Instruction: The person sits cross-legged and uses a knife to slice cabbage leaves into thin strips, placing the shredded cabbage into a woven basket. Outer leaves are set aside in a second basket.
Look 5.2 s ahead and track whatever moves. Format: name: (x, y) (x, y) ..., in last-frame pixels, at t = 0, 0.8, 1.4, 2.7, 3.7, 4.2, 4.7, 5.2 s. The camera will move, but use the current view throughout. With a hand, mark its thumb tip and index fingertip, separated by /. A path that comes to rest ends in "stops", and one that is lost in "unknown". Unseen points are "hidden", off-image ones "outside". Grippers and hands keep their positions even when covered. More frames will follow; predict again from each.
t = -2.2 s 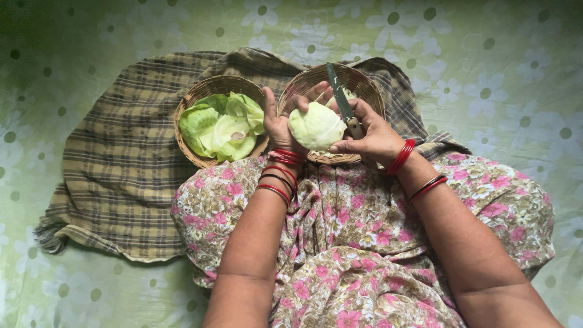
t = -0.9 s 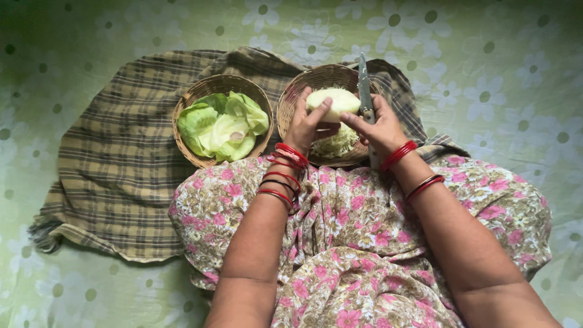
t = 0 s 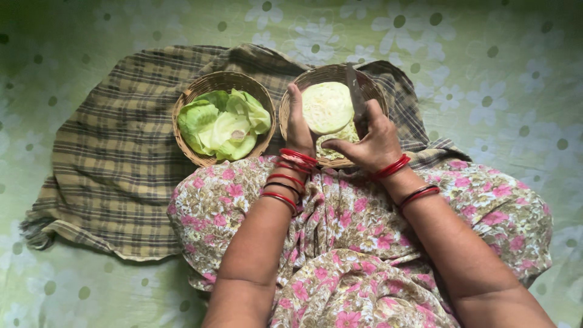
kitchen knife: (359, 105) (343, 91) (336, 92) (344, 122) (344, 122) (345, 123) (345, 124) (362, 114)
round pale cabbage chunk: (327, 108) (329, 107) (330, 104) (339, 109) (337, 111) (334, 106) (335, 110) (333, 112)
left hand: (286, 85)/(325, 84) (299, 103)/(316, 100) (306, 102)/(310, 104) (334, 113)/(350, 83) (325, 109)/(336, 96) (328, 107)/(332, 89) (323, 113)/(330, 97) (317, 117)/(335, 98)
right hand: (327, 143)/(356, 112) (328, 133)/(348, 117) (327, 128)/(344, 109) (332, 136)/(350, 127) (330, 127)/(354, 133) (332, 123)/(352, 134) (332, 128)/(362, 136) (333, 123)/(359, 139)

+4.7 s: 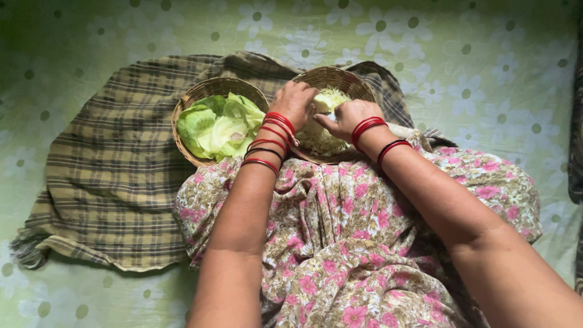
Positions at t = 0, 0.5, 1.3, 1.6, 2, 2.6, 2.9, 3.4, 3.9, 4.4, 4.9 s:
kitchen knife: (331, 116) (345, 105) (371, 85) (357, 94) (378, 79) (378, 81) (370, 87) (350, 95) (358, 91) (358, 91) (372, 86)
round pale cabbage chunk: (321, 102) (319, 102) (321, 90) (318, 85) (319, 90) (312, 95) (301, 86) stops
small cabbage wedge: hidden hidden (335, 96) (338, 108) (354, 90) (352, 90) (343, 94) (331, 98) (335, 97) (338, 95) (356, 90)
left hand: (311, 108)/(316, 94) (305, 111)/(320, 93) (324, 105)/(326, 98) (332, 108)/(332, 104) (321, 111)/(306, 76) (304, 121)/(310, 83) (331, 102)/(333, 100) (326, 100)/(333, 106) (332, 98)/(335, 100) (332, 100)/(335, 104) (323, 109)/(319, 102)
right hand: (320, 119)/(347, 127) (320, 115)/(345, 132) (357, 92)/(360, 92) (344, 105)/(345, 102) (364, 90)/(363, 88) (361, 92)/(363, 89) (351, 96)/(359, 89) (338, 104)/(346, 101) (343, 102)/(349, 101) (346, 102)/(351, 97) (360, 95)/(361, 91)

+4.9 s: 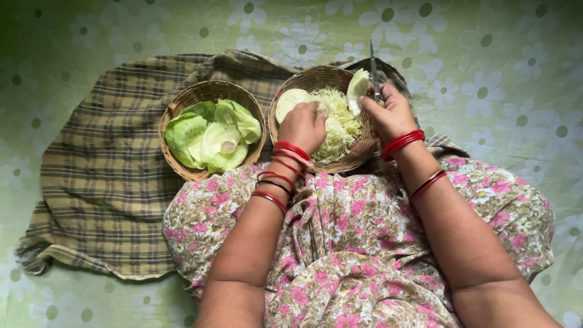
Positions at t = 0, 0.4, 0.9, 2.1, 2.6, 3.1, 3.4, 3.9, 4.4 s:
kitchen knife: (376, 88) (373, 88) (372, 87) (361, 84) (350, 90) (350, 89) (346, 88) (347, 90) (337, 95)
small cabbage wedge: (358, 91) (354, 91) (354, 93) (329, 106) (336, 114) stops
left hand: (321, 115)/(316, 106) (317, 124)/(316, 117) (315, 124)/(319, 104) (324, 97)/(334, 100) (334, 108)/(337, 101) (341, 115)/(344, 107) (334, 111)/(338, 106) (337, 110)/(340, 105) (334, 113)/(334, 105)
right hand: (362, 100)/(364, 94) (359, 100)/(361, 96) (357, 100)/(360, 95) (364, 90)/(353, 99) (350, 109)/(352, 83) (347, 110)/(353, 76) (352, 107)/(348, 85) (341, 111)/(347, 81) (343, 111)/(343, 95)

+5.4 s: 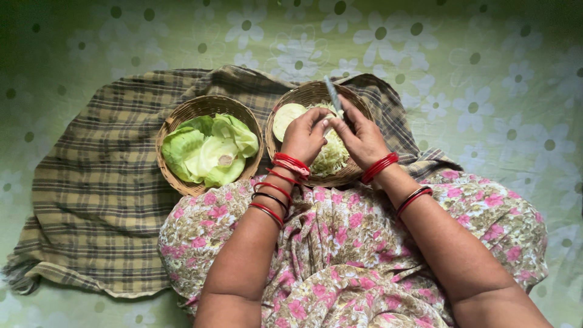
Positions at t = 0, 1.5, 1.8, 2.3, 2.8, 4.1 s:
right hand: (334, 123)/(340, 99) (334, 125)/(332, 113) (332, 119)/(342, 88) (332, 123)/(329, 103) (334, 117)/(340, 88) (336, 118)/(334, 97)

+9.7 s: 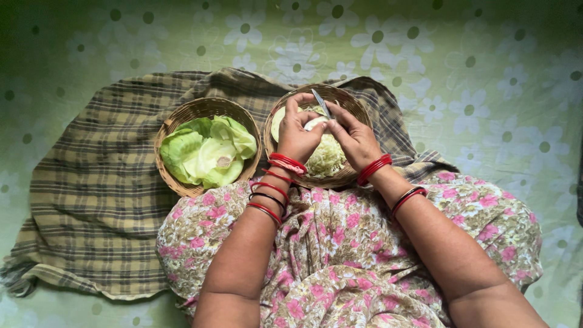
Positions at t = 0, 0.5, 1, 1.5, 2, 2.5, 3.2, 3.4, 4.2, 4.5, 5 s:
kitchen knife: (324, 108) (329, 103) (334, 101) (330, 101) (337, 96) (337, 97) (349, 96) (340, 87) (335, 141) (343, 152) (334, 138)
small cabbage wedge: (315, 122) (319, 120) (317, 114) (324, 118) (331, 113) (323, 115) (327, 126) (321, 118) (317, 141) (324, 146) (322, 146)
left hand: (325, 122)/(310, 97) (327, 122)/(314, 91) (318, 115)/(299, 91) (326, 122)/(313, 104) (326, 121)/(319, 103) (322, 120)/(305, 94) (324, 138)/(312, 113) (315, 127)/(309, 113) (316, 143)/(310, 133) (319, 148)/(314, 135) (320, 151)/(315, 138)
right hand: (329, 124)/(326, 102) (329, 124)/(329, 98) (333, 121)/(333, 96) (334, 119)/(331, 98) (335, 117)/(338, 89) (334, 120)/(339, 92) (338, 121)/(350, 86) (332, 116)/(345, 75) (335, 141)/(329, 127) (342, 143)/(333, 129) (329, 152)/(330, 132)

